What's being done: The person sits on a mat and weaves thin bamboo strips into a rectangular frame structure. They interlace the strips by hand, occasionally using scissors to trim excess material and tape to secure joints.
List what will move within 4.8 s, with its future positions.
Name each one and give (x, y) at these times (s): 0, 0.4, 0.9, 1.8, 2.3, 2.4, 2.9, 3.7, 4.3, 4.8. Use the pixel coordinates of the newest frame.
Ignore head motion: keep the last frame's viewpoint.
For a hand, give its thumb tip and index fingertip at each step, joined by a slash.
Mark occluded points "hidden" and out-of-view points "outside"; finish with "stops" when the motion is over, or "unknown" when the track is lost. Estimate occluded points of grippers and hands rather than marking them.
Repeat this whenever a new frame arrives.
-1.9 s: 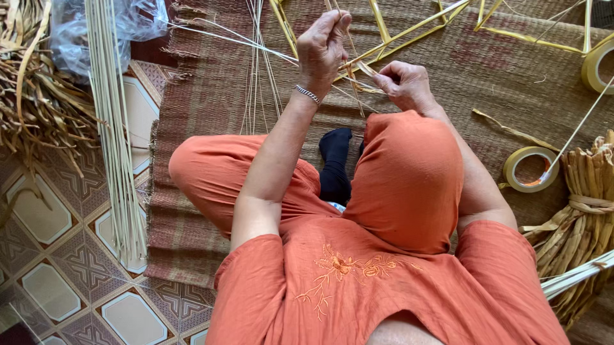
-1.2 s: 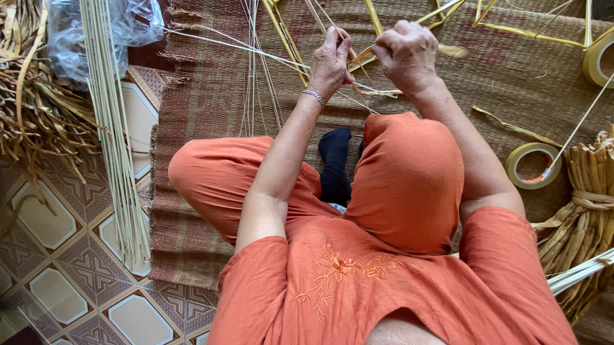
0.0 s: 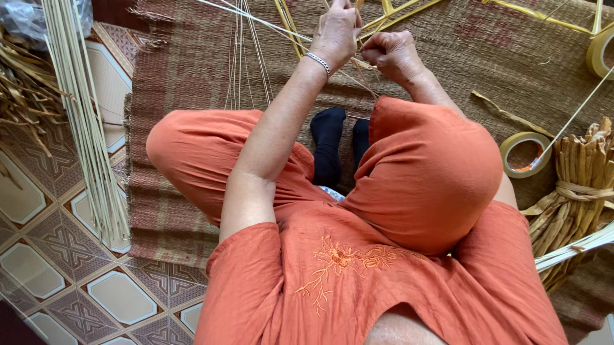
yellow rectangular frame: (387, 8) outside outside outside outside outside outside outside outside outside
tan dried fibre strip: (359, 8) outside (361, 45) (369, 14) (375, 42) (382, 38) (371, 21) (382, 32) stops
thin pale bamboo strip: (346, 0) outside outside outside outside outside outside outside stops
thin pale bamboo strip: hidden hidden hidden hidden hidden hidden hidden hidden (233, 24) (234, 53)
left hand: (360, 31)/(354, 28) (357, 37)/(356, 30) (354, 29)/(356, 24) (367, 35)/(367, 21) (367, 43)/(371, 38) (365, 42)/(369, 15) (364, 33)/(367, 27) (206, 24)/(203, 24) (242, 52)/(243, 54) (229, 53)/(231, 57)
right hand: (365, 53)/(365, 48) (358, 57)/(369, 46) (366, 52)/(371, 53) outside (382, 54)/(388, 47) (390, 45)/(398, 46) outside (383, 36)/(382, 35) stops

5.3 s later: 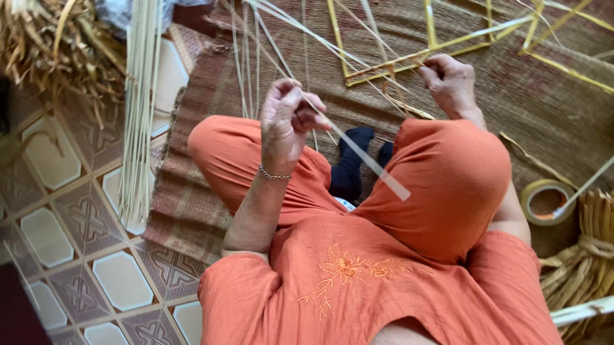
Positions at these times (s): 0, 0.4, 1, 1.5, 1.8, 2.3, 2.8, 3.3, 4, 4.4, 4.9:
yellow rectangular frame: (431, 24) (421, 28) (419, 25) (416, 19) (417, 21) (414, 22) (417, 22) (416, 18) (418, 22) (419, 17) (412, 19)
tan dried fibre strip: (420, 63) (415, 67) (445, 52) (426, 19) (426, 18) (406, 64) (415, 59) (417, 42) (415, 63) (426, 45) (426, 43)
thin pale bamboo strip: (369, 31) (377, 22) (387, 12) (388, 9) (382, 10) (389, 14) (367, 17) (378, 6) hidden hidden hidden
thin pale bamboo strip: (312, 107) (371, 25) (348, 29) (336, 23) (357, 15) (360, 17) (358, 25) (365, 24) (368, 35) (345, 25) (352, 35)
left hand: (291, 89)/(295, 85) outside (401, 40)/(398, 38) (406, 50)/(407, 39) (406, 50)/(408, 45) (403, 52)/(398, 54) (402, 44)/(403, 40) (411, 58)/(409, 41) (411, 68)/(411, 61) (415, 52)/(410, 37) (411, 50)/(409, 51)
right hand: (421, 68)/(423, 64) (417, 76)/(422, 72) (425, 52)/(429, 51) (428, 27)/(435, 29) (405, 72)/(403, 69) (398, 69)/(417, 60) (422, 66)/(426, 63) (424, 26)/(435, 25) (418, 73)/(427, 63) (433, 37)/(439, 40) (437, 12)/(441, 9)

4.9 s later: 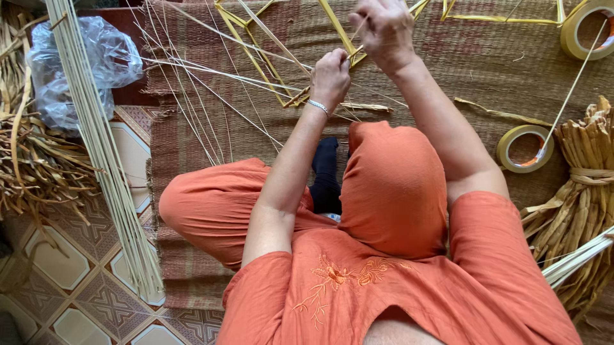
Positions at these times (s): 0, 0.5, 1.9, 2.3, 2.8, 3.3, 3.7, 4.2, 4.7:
yellow rectangular frame: (338, 27) (342, 26) (338, 21) (340, 16) (343, 22) (350, 38) (347, 32) stops
tan dried fibre strip: (355, 50) (359, 65) (376, 68) (368, 50) (380, 56) stops
thin pale bamboo strip: (288, 59) (290, 52) (298, 68) (299, 64) hidden hidden hidden hidden hidden
thin pale bamboo strip: hidden hidden hidden hidden hidden hidden (232, 102) (236, 103) (219, 95)
left hand: (348, 55)/(346, 56) (348, 62)/(345, 54) (361, 64)/(365, 60) (361, 65)/(367, 38) (365, 60)/(372, 53) (180, 86)/(175, 87) (260, 118)/(257, 119) (254, 123)/(258, 126) (220, 103)/(224, 103)
right hand: (355, 19)/(357, 15) (358, 74)/(366, 63) (381, 76)/(384, 65) (372, 35)/(385, 35) (386, 57)/(388, 52) (380, 60)/(380, 58) (379, 58)/(379, 56) stops

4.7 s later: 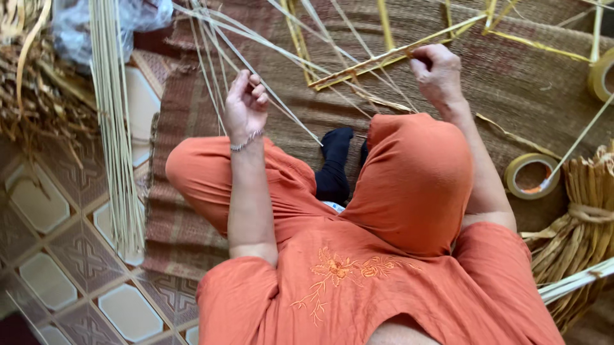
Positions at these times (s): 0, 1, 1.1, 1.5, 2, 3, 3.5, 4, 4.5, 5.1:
yellow rectangular frame: (386, 27) (380, 13) (378, 9) (384, 10) outside (370, 20) (368, 55) (378, 47) stops
black scissors: hidden hidden (473, 196) (473, 196) (473, 196) (473, 196) (471, 191) (470, 144) (389, 108) (388, 104)
tan dried fibre strip: (411, 55) (411, 57) (410, 58) (412, 50) (412, 61) (390, 77) (401, 86) (409, 79) stops
thin pale bamboo strip: (245, 65) (391, 14) (390, 18) (398, 18) (387, 9) (386, 24) hidden hidden hidden hidden
left hand: (244, 74)/(248, 75) (404, 23)/(401, 29) (399, 23)/(398, 29) (407, 39)/(405, 37) (408, 52)/(416, 47) (398, 62)/(398, 60) (401, 59)/(401, 62) (408, 56)/(412, 57) stops
right hand: (413, 59)/(414, 53) (418, 58)/(419, 59) (418, 60)/(419, 61) (419, 44)/(424, 46) (416, 60)/(420, 65) (464, 180)/(469, 182) (454, 207)/(472, 203) (456, 162)/(474, 131) (389, 128)/(399, 94) (386, 122)/(394, 89)

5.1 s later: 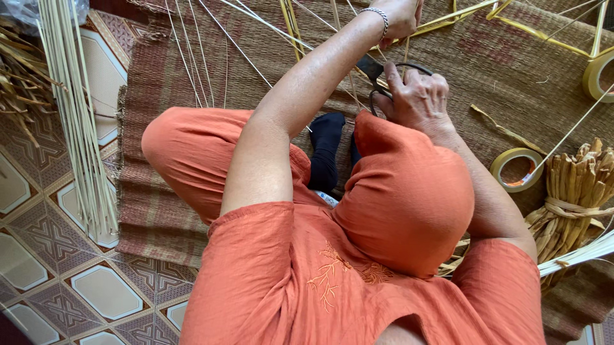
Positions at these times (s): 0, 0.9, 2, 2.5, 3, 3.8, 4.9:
yellow rectangular frame: (379, 11) (376, 10) (365, 12) outside outside outside outside
black scissors: (384, 79) (387, 82) (468, 123) (474, 131) (490, 140) stops
twisted tan dried fibre strip: (391, 88) (391, 88) (391, 88) (391, 88) (477, 92) (398, 68) (385, 76)
thin pale bamboo strip: hidden hidden hidden (396, 49) (404, 50) outside outside
left hand: (402, 25)/(408, 29) (402, 25)/(411, 30) (405, 31)/(410, 33) (396, 29)/(397, 22) (398, 41)/(401, 33) (396, 47)/(401, 34) (405, 39)/(404, 36)
right hand: (377, 99)/(389, 63) (379, 106)/(392, 70) (455, 131)/(470, 119) (454, 135)/(472, 133) (487, 88)/(486, 88) (403, 81)/(398, 72) (393, 53)/(392, 52)

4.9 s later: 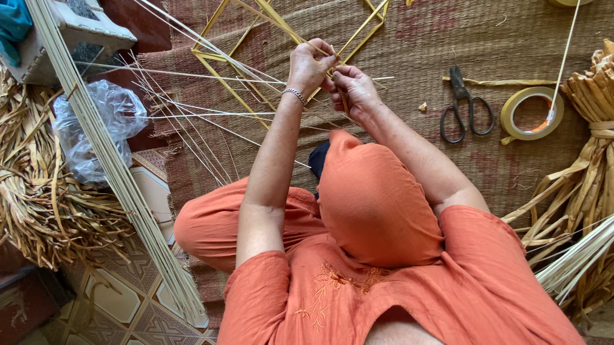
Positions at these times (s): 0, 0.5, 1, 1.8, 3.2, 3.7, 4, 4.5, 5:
yellow rectangular frame: (288, 29) (284, 29) (284, 25) (285, 27) (306, 55) (310, 47) (307, 51) (298, 52) (290, 38)
twisted tan dried fibre strip: (341, 91) (348, 76) (334, 38) (351, 54) (353, 58) (354, 57) (352, 61) (352, 64) (397, 28)
thin pale bamboo strip: (288, 32) (279, 27) (284, 23) (294, 25) (324, 62) (324, 62) (324, 62) hidden hidden
thin pale bamboo strip: (232, 132) (232, 132) (232, 132) (232, 132) (232, 132) (234, 132) (225, 123) (294, 35) (321, 37)
left hand: (336, 57)/(333, 55) (335, 53)/(334, 50) (339, 56)/(337, 48) (341, 58)/(333, 37) (246, 73)/(238, 63) (246, 130)/(249, 133) (229, 122)/(233, 121) (288, 28)/(288, 28) (333, 46)/(334, 48)
right hand: (335, 71)/(335, 71) (354, 83)/(356, 76) (336, 2)/(341, 12) (364, 58)/(373, 62) (359, 63)/(352, 54) (363, 60)/(359, 48) (361, 62)/(364, 51) (363, 70)/(366, 66) (359, 38)/(363, 42)

